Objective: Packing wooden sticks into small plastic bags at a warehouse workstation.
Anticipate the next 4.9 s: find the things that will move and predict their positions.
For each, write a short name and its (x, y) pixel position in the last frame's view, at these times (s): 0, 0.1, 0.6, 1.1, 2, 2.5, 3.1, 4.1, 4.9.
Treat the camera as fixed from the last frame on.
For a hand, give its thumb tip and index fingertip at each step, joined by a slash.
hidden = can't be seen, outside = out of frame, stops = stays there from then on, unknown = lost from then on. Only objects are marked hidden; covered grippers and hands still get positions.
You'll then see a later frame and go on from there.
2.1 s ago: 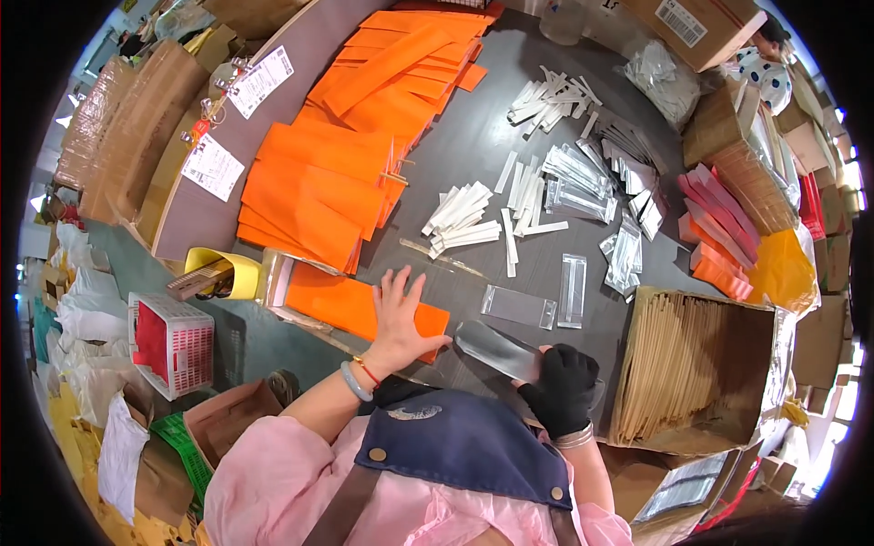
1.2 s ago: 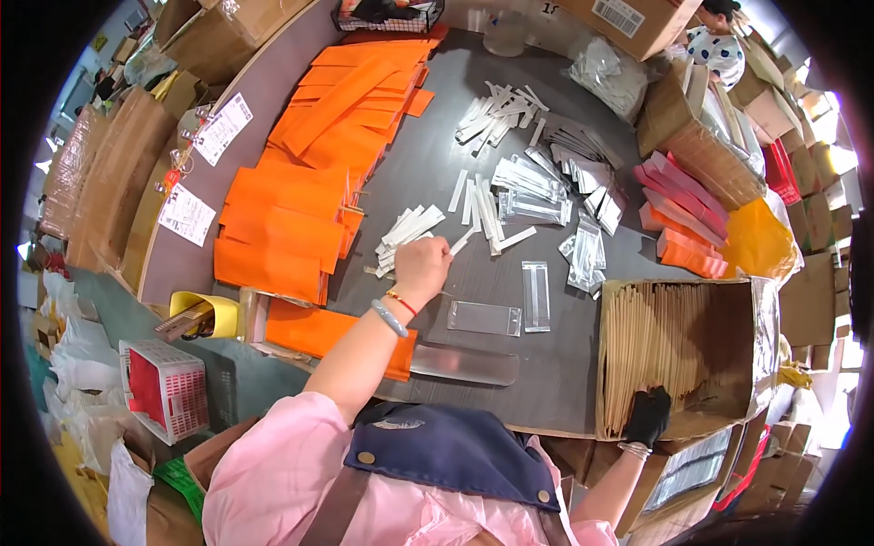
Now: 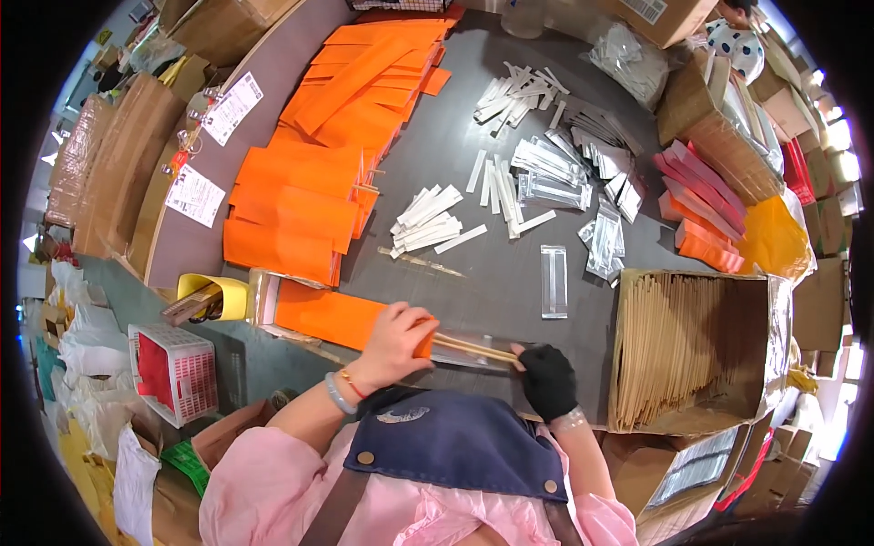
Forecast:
flat metal guide blade: (464, 355) (464, 355) (475, 357) (496, 342) (476, 354) (476, 354) (476, 354) (476, 354) (521, 331)
orange paper sleeve: (348, 318) (353, 320) (358, 325) (290, 205) (290, 205) (290, 205) (290, 205) (290, 205) hidden
orange paper sleeve: hidden hidden hidden (339, 318) (338, 317) (338, 317) (338, 317) (358, 322) (299, 196)
bunch of clear plastic packets: (602, 243) (602, 243) (602, 243) (602, 243) (603, 229) (542, 269) (522, 286) stops
clear plastic packet: hidden hidden hidden hidden hidden hidden (531, 305) (477, 351) hidden
small white paper packet: (537, 221) (537, 221) (537, 221) (537, 221) (542, 219) (495, 240) (529, 301) hidden hidden
left hand: (430, 363)/(438, 322) (443, 367)/(453, 324) (454, 358)/(463, 347) (425, 334)/(403, 279) (527, 239)/(525, 226) (471, 242)/(470, 241) (505, 305)/(514, 289) (446, 369)/(459, 326) (365, 248)/(370, 234)
right hand: (521, 365)/(519, 352) (508, 357)/(510, 348) (477, 374)/(492, 334) (507, 375)/(532, 343) (581, 251)/(605, 228) (539, 315)/(533, 294) (647, 377)/(656, 375) (523, 362)/(519, 348) (525, 366)/(551, 338)

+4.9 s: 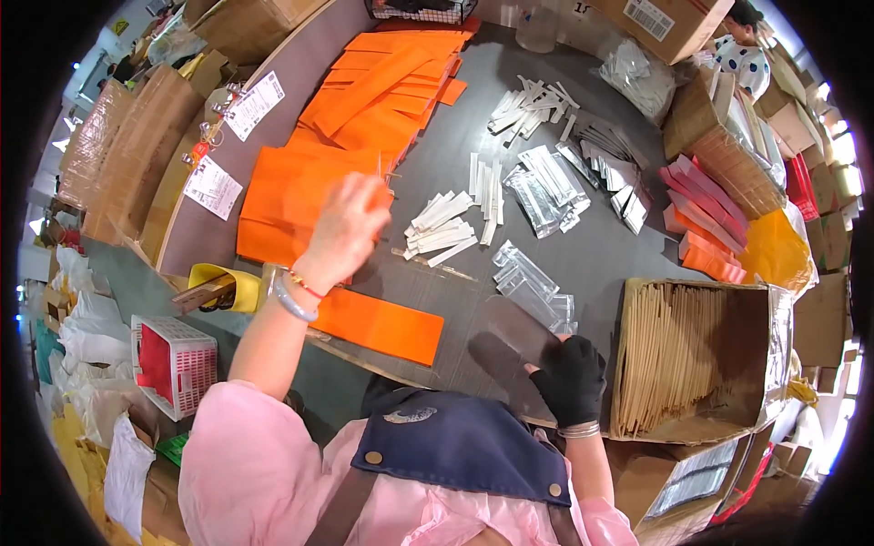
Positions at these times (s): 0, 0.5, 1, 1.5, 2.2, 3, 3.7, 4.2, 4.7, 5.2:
flat metal guide blade: (527, 336) (487, 357) (476, 353) (476, 353) (476, 353) (491, 355) (489, 358) (475, 354) stops
orange paper sleeve: (369, 322) (352, 316) (346, 316) (346, 316) (355, 318) (361, 318) (300, 208) stops
clear plastic packet: hidden hidden hidden (523, 311) (478, 349) hidden hidden hidden hidden hidden
small white paper packet: (452, 251) (452, 251) (457, 255) (530, 305) hidden hidden hidden hidden hidden hidden
small white paper packet: hidden hidden hidden hidden hidden hidden hidden (452, 249) (453, 252) (515, 300)
left hand: (379, 248)/(385, 233) (440, 342)/(411, 285) (444, 264)/(441, 258) (507, 309)/(519, 287) (434, 365)/(447, 326) (451, 355)/(449, 351) (441, 342)/(416, 287) (440, 249)/(438, 245) (445, 258)/(443, 253) (501, 297)/(506, 281)
right hand: (530, 370)/(556, 343) (493, 384)/(515, 347) (605, 361)/(621, 351) (653, 392)/(660, 387) (540, 383)/(539, 370) (497, 378)/(516, 342) (495, 385)/(517, 355) (570, 354)/(586, 338) (652, 392)/(660, 389) (659, 394)/(665, 390)

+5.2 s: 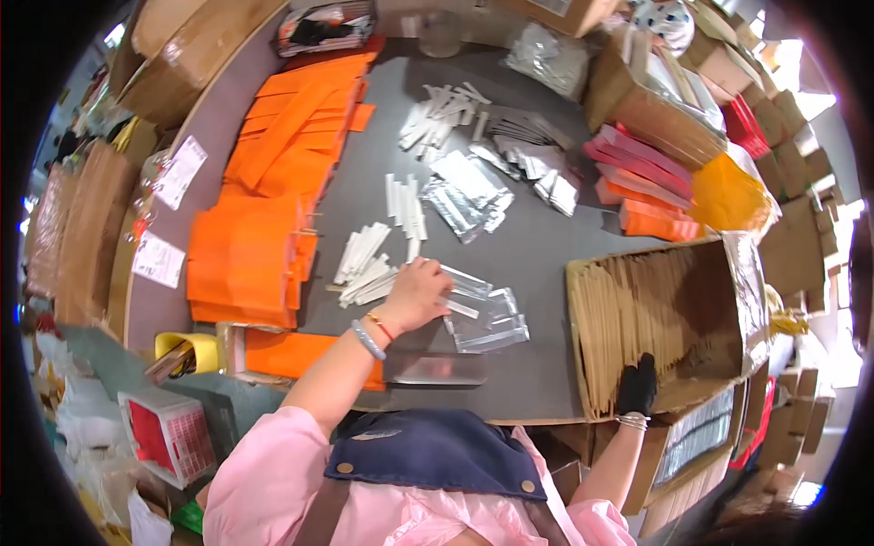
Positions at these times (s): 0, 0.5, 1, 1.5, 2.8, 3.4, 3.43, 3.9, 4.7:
flat metal guide blade: (430, 369) (430, 369) (430, 369) (439, 370) hidden (498, 360) stops
orange paper sleeve: (305, 356) (316, 356) (326, 358) (337, 357) hidden hidden hidden hidden hidden
pile of filled orange sleeves: (246, 266) (246, 266) (246, 266) (246, 266) (258, 220) (294, 122) (293, 119) (315, 123) (278, 164)
stack of empty orange sleeves: (650, 210) (650, 210) (650, 210) (650, 210) (650, 210) (650, 210) (650, 210) (675, 227) (586, 232)
pair of wooden sticks: hidden (476, 336) (434, 362) hidden hidden hidden hidden hidden hidden
clear plastic packet: (462, 307) (438, 367) (431, 368) hidden hidden hidden hidden hidden hidden
small white paper packet: (459, 308) (429, 369) hidden hidden hidden hidden hidden hidden hidden
left hand: (445, 308)/(446, 292) (411, 379)/(411, 356) (413, 389)/(416, 343) (408, 382)/(419, 365) (296, 306)/(253, 244) (306, 174)/(279, 124) (306, 171)/(279, 121) (282, 202)/(270, 171) (425, 256)/(431, 228)
right hand: (633, 366)/(639, 360) (533, 365)/(528, 357) (461, 369)/(457, 356) (443, 390)/(453, 352) (321, 157)/(334, 167) (625, 181)/(619, 179) (632, 185)/(626, 185) (648, 188)/(643, 193) (609, 258)/(603, 255)

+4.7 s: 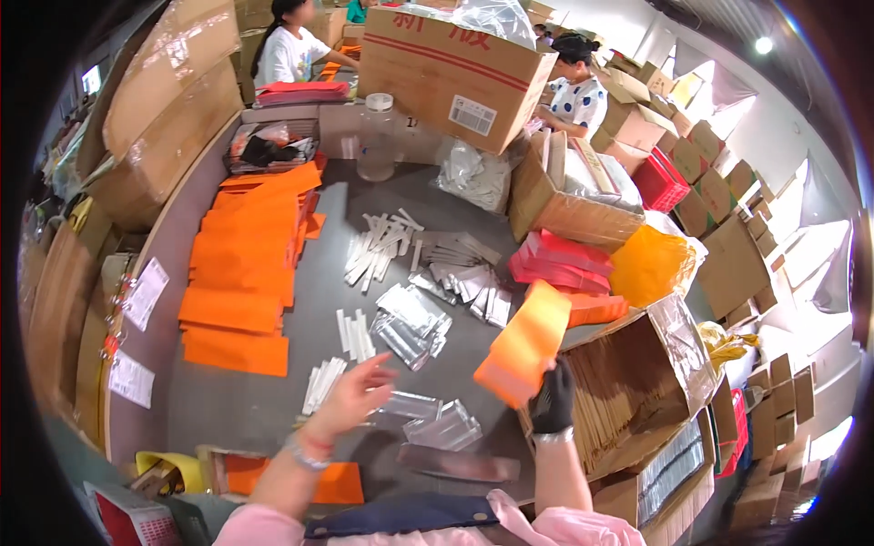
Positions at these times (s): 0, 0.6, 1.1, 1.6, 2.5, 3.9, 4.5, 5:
flat metal guide blade: (459, 464) (459, 464) (459, 464) (459, 464) (459, 464) (459, 464) (459, 464) (437, 462)
stack of empty orange sleeves: (524, 344) (477, 437) (427, 519) (408, 521) (349, 489) (323, 491) (287, 489) (282, 479)
left hand: (385, 387)/(387, 360) (462, 468)/(466, 421) (394, 538)/(416, 501) (377, 541)/(386, 505) (330, 495)/(334, 474) (316, 489)/(320, 479) (338, 508)/(341, 466) (330, 499)/(329, 447)
right hand: (548, 363)/(543, 360) (487, 456)/(492, 452) (532, 521)/(532, 518) (526, 523)/(527, 520) (415, 493)/(419, 459) (423, 504)/(412, 468) (396, 482)/(398, 455) (450, 484)/(450, 451)

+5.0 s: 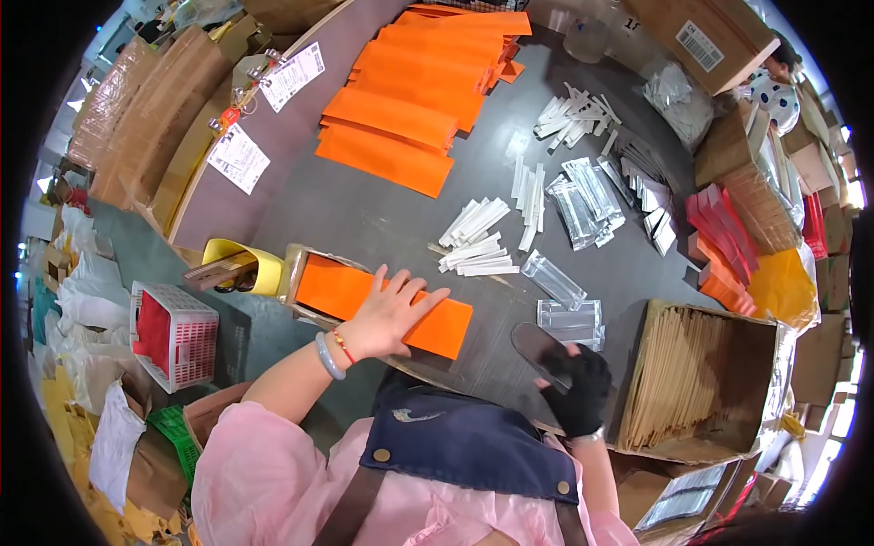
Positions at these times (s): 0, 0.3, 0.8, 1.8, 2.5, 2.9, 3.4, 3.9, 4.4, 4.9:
flat metal guide blade: (549, 355) (541, 359) (480, 344) (517, 351) (517, 351) (517, 351) (528, 334) (516, 359) (502, 352) (502, 352)
orange paper sleeve: hidden (377, 302) (382, 297) (362, 301) (385, 307) (406, 305) (393, 246) (398, 180) stops
clear plastic packet: (553, 278) (553, 278) (553, 278) (558, 292) (503, 349) hidden hidden hidden hidden hidden
small white paper packet: hidden hidden hidden hidden (487, 269) (487, 269) (487, 269) (487, 269) (493, 270) (568, 308)
left hand: (412, 350)/(445, 291) (467, 339)/(441, 281) (463, 336)/(444, 277) (532, 287)/(535, 275) (451, 362)/(472, 322) (467, 363)/(492, 323) (436, 306)/(441, 300) (458, 340)/(434, 281) (473, 276)/(473, 267) (550, 319)/(548, 310)
right hand: (541, 385)/(563, 350) (552, 397)/(571, 365) (478, 369)/(491, 328) (678, 419)/(682, 416) (553, 382)/(553, 367) (527, 357)/(532, 350) (531, 380)/(556, 346) (538, 394)/(563, 358) (597, 361)/(614, 347) (660, 410)/(666, 409)

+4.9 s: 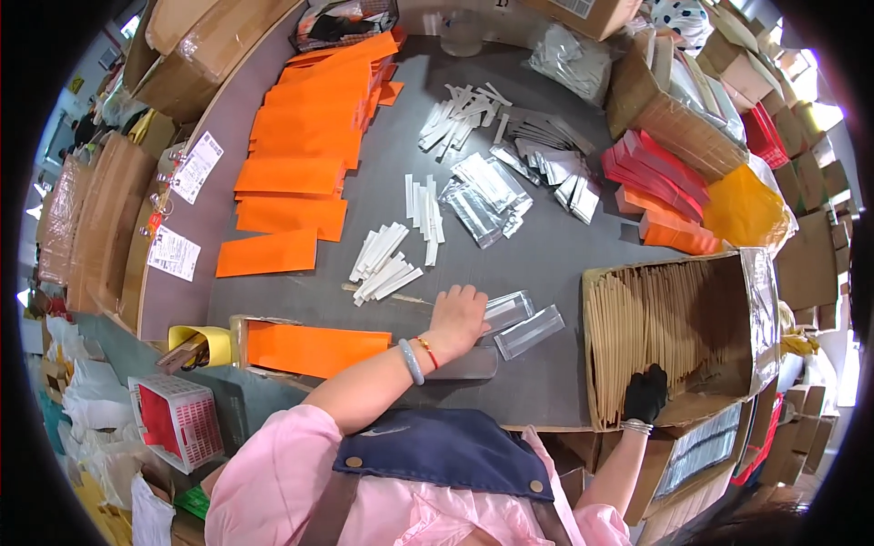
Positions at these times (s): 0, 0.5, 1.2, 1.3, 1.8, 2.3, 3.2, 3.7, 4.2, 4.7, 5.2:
flat metal guide blade: (457, 364) (457, 364) (457, 364) (457, 364) (457, 364) (482, 353) (453, 362) stops
orange paper sleeve: (317, 348) (317, 348) (332, 352) (331, 352) (330, 350) (274, 263) (268, 260) stops
pair of wooden sticks: hidden (586, 323) (440, 360) (456, 359) hidden hidden hidden hidden hidden hidden hidden
pair of wooden sticks: hidden hidden hidden hidden hidden hidden hidden hidden hidden (487, 340) (461, 356)
clear plastic packet: (497, 314) (451, 360) (440, 365) hidden hidden hidden hidden hidden hidden hidden hidden
clear plastic packet: hidden (493, 313) (493, 313) (493, 313) (493, 313) (493, 313) (493, 313) (482, 314) (465, 307) (450, 363) (443, 366)
small white paper packet: (497, 306) (451, 355) hidden hidden hidden hidden hidden hidden hidden hidden hidden
small white paper packet: hidden hidden hidden hidden hidden hidden (408, 274) (419, 300) (430, 329) (442, 361) hidden
left hand: (484, 321)/(478, 314) (431, 360)/(430, 345) (420, 389)/(427, 345) (417, 387)/(423, 341) (421, 381)/(432, 338) (345, 314)/(342, 291) (400, 292)/(395, 281) (535, 325)/(529, 316) (515, 316)/(508, 305) (414, 374)/(415, 346) (411, 385)/(416, 340)
right hand: (640, 375)/(647, 372) (610, 374)/(612, 365) (466, 370)/(459, 354) (492, 364)/(497, 354) (425, 373)/(433, 356) (487, 385)/(505, 348) (543, 356)/(556, 332) (631, 381)/(635, 375) (628, 381)/(636, 374) (544, 371)/(540, 359) (500, 358)/(500, 354)

